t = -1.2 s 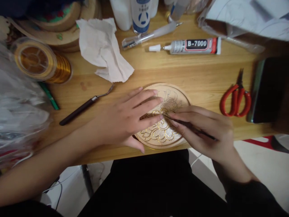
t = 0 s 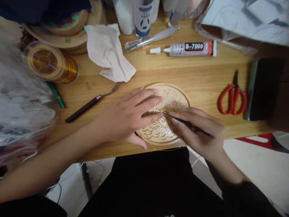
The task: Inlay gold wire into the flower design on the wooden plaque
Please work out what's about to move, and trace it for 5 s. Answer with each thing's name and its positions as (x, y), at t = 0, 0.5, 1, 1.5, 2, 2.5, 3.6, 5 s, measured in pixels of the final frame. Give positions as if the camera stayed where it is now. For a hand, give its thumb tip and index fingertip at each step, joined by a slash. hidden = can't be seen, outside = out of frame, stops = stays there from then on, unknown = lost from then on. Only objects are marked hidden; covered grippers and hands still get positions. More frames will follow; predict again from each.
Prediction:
black tweezers: (189, 125) (189, 125) (181, 133) (179, 133) (231, 132) (200, 129) stops
thin gold wire strand: hidden (171, 149) (161, 158) (163, 160) (176, 156) (186, 142) (186, 127) (186, 123)
left hand: (151, 146)/(161, 115) (147, 147)/(161, 115) (149, 149)/(160, 115) (166, 143)/(162, 116) (175, 141)/(162, 116) (174, 140)/(163, 116) (157, 135)/(161, 115) (158, 138)/(162, 115)
right hand: (173, 122)/(169, 115) (173, 122)/(168, 116) (171, 124)/(165, 120) (169, 126)/(164, 121) (220, 122)/(214, 111) (192, 122)/(189, 118) (190, 121)/(190, 115) (188, 122)/(188, 117)

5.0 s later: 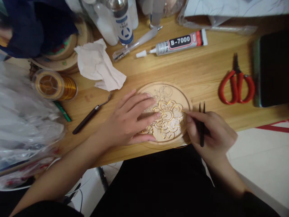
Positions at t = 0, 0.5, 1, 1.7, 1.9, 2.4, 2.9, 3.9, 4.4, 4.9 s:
black tweezers: (202, 125) (202, 126) (217, 136) (186, 122) (184, 122) (181, 127) (176, 133) (187, 127) (189, 115) (196, 103)
round wooden plaque with flower design: (163, 113) (162, 113) (160, 115) (158, 114) (158, 114) (158, 113) (159, 113) (161, 116) (157, 113) (158, 106)
thin gold wire strand: (185, 121) (185, 121) (182, 147) (176, 150) (175, 150) (171, 152) (169, 153) (164, 156) (173, 154) (178, 139)
left hand: (156, 139)/(159, 116) (156, 138)/(159, 116) (155, 136)/(158, 116) (157, 141)/(156, 115) (157, 143)/(156, 116) (159, 144)/(155, 116) (159, 142)/(156, 118) (163, 135)/(160, 117) (168, 136)/(161, 116) (162, 132)/(152, 106)
right hand: (188, 119)/(185, 114) (188, 120)/(185, 115) (188, 128)/(191, 109) (168, 122)/(161, 116) (168, 121)/(161, 116) (166, 123)/(160, 119) (164, 124)/(157, 121) (177, 124)/(174, 119) (177, 114)/(172, 108) (184, 100)/(178, 96)

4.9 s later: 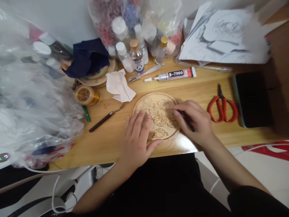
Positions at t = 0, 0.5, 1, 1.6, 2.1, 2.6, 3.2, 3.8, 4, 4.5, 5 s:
black tweezers: (185, 117) (183, 124) (176, 122) (177, 121) (188, 115) (192, 110) stops
red-handled scissors: (222, 104) (222, 104) (222, 104) (222, 104) (222, 104) (221, 104) (250, 114) (206, 114) (204, 120) (186, 116) (184, 115)
thin gold wire strand: (171, 145) (174, 138) (176, 137) (175, 135) (179, 133) (170, 149) stops
left hand: (159, 138)/(153, 116) (165, 145)/(155, 119) (148, 135)/(142, 114) (159, 139)/(153, 117) (161, 139)/(156, 117) (158, 137)/(156, 118) (158, 138)/(155, 118) stops
right hand: (176, 114)/(171, 110) (172, 122)/(169, 117) (170, 119)/(164, 114) (169, 119)/(166, 114) (182, 111)/(177, 106) (217, 103)/(219, 91) (254, 115)/(273, 106) (213, 128)/(207, 116) (200, 138)/(192, 122) (170, 122)/(168, 122) (164, 120)/(166, 122)

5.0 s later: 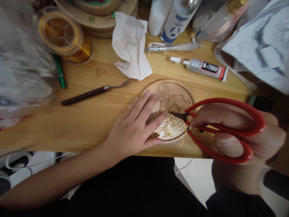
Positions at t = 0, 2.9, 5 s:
red-handled scissors: (213, 125) (259, 109) (225, 109)
thin gold wire strand: (182, 143) (182, 143) (271, 108)
left hand: (163, 138)/(165, 113) (162, 138)/(164, 114) (158, 133)/(168, 112)
right hand: (211, 132)/(197, 131) (228, 109)/(238, 101) outside

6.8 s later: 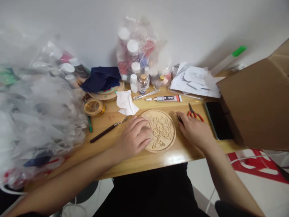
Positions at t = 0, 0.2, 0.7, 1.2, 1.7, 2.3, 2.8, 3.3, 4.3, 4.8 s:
black tweezers: (180, 119) (196, 121) (176, 126) (178, 124) (173, 129) (171, 130) (171, 131) (175, 127) (182, 122) (187, 114)
thin gold wire strand: (210, 93) (205, 95) (195, 100) (195, 100) (195, 100) (195, 100) (195, 100) (195, 100) (195, 100) hidden
left hand: (149, 136)/(152, 131) (150, 138)/(152, 133) (152, 141)/(154, 131) (152, 140)/(154, 130) (152, 140)/(154, 129) (153, 141)/(154, 129) (153, 142)/(154, 129) (152, 143)/(154, 129) (155, 149)/(156, 127) (158, 151)/(156, 127)
right hand: (182, 121)/(178, 114) (196, 114)/(191, 112) (166, 128)/(164, 118) (165, 127)/(166, 122) (164, 131)/(161, 126) (163, 132)/(159, 128) (162, 134)/(158, 129) (165, 129)/(162, 123) (171, 121)/(171, 118) (179, 112)/(181, 112)

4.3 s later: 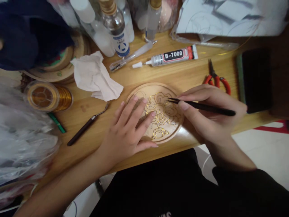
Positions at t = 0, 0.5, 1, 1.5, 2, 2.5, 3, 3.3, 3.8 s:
black tweezers: (202, 107) (212, 88) (222, 83) (228, 82) (221, 84) (218, 88) (223, 87) (222, 88) (221, 90)
left hand: (156, 142)/(155, 113) (159, 145)/(154, 113) (155, 143)/(154, 115) (151, 140)/(153, 113) (152, 137)/(155, 115) (152, 138)/(154, 115) (120, 126)/(128, 98) (139, 130)/(149, 113) (153, 140)/(155, 115)
right hand: (179, 106)/(179, 102) (195, 85)/(198, 85) (205, 81)/(207, 83) (210, 79)/(211, 82) (203, 84)/(206, 85) (200, 85)/(203, 87) (205, 82)/(208, 87) (203, 84)/(207, 86) (199, 86)/(202, 88)

